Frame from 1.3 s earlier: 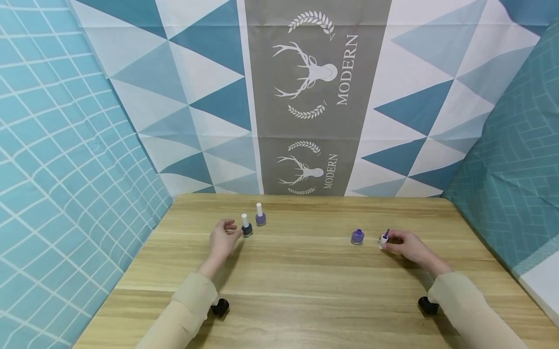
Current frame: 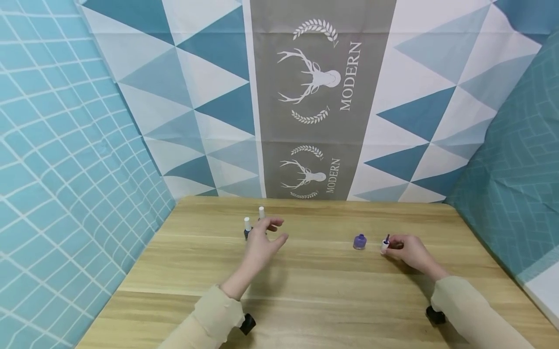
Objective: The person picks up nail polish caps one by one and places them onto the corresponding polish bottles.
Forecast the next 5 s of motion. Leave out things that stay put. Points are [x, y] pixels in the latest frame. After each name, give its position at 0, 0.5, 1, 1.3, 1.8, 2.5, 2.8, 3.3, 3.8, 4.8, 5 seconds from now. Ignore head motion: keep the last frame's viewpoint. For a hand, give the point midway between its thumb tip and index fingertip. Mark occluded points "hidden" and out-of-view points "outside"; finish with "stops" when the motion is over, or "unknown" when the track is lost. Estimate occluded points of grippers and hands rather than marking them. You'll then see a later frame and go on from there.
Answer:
left hand: [280, 230] [305, 228] [323, 227] [330, 226] [336, 228] [350, 238] [353, 243] [355, 245] [356, 244] [353, 247] [348, 248]

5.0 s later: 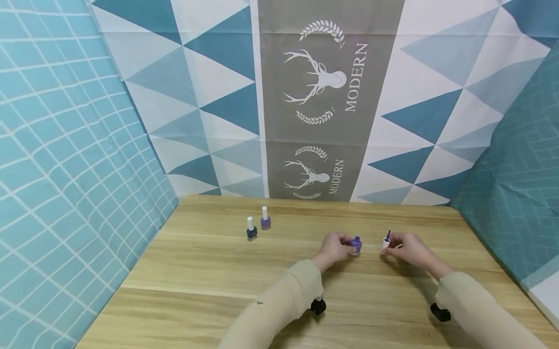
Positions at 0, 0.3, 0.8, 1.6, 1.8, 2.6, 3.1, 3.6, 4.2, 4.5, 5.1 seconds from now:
purple nail polish bottle: [355, 245] [352, 244] [348, 242] [331, 239] [326, 239] [309, 241] [311, 243] [313, 246] stops
white nail polish cap with brush: [386, 243] [387, 241] [395, 226] [402, 213] [402, 213] [387, 213] [370, 221] [355, 229] [349, 237] stops
left hand: [351, 249] [347, 248] [344, 247] [328, 243] [322, 241] [304, 245] [306, 247] [308, 249] [311, 251] stops
right hand: [381, 252] [383, 249] [390, 235] [398, 221] [398, 220] [380, 223] [366, 229] [352, 237] [345, 243] stops

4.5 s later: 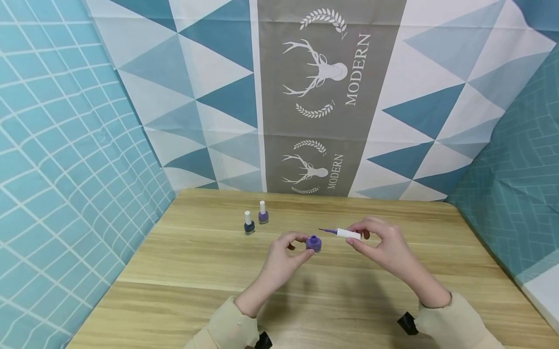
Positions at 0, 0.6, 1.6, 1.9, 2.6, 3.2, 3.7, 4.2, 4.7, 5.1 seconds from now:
purple nail polish bottle: [314, 244] [314, 245] [314, 247] [314, 248] [317, 250] [321, 251] [325, 252] [327, 252] stops
white nail polish cap with brush: [348, 234] [347, 234] [345, 236] [343, 237] [340, 240] [338, 239] [335, 237] [336, 234] stops
left hand: [309, 248] [309, 249] [312, 250] [312, 250] [315, 250] [319, 252] [322, 252] [323, 251] stops
right hand: [345, 240] [344, 240] [342, 242] [341, 242] [336, 245] [332, 243] [329, 241] [331, 239] stops

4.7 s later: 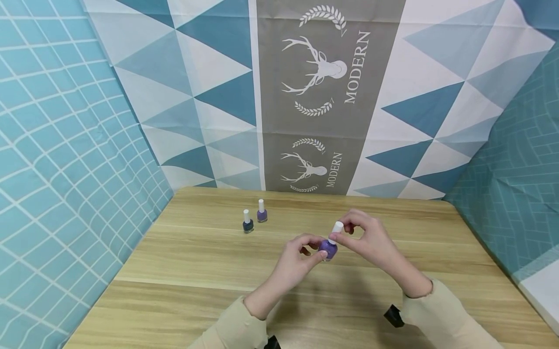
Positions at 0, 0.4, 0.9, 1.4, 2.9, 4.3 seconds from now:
right hand: [331, 236] [331, 235] [331, 224] [330, 232] [333, 231] [329, 235]

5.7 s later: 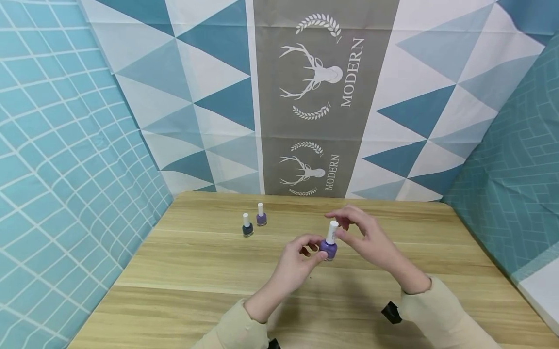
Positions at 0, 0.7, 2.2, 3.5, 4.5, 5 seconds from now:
right hand: [326, 227] [328, 230] [330, 236] [328, 233] [331, 237] [328, 229]

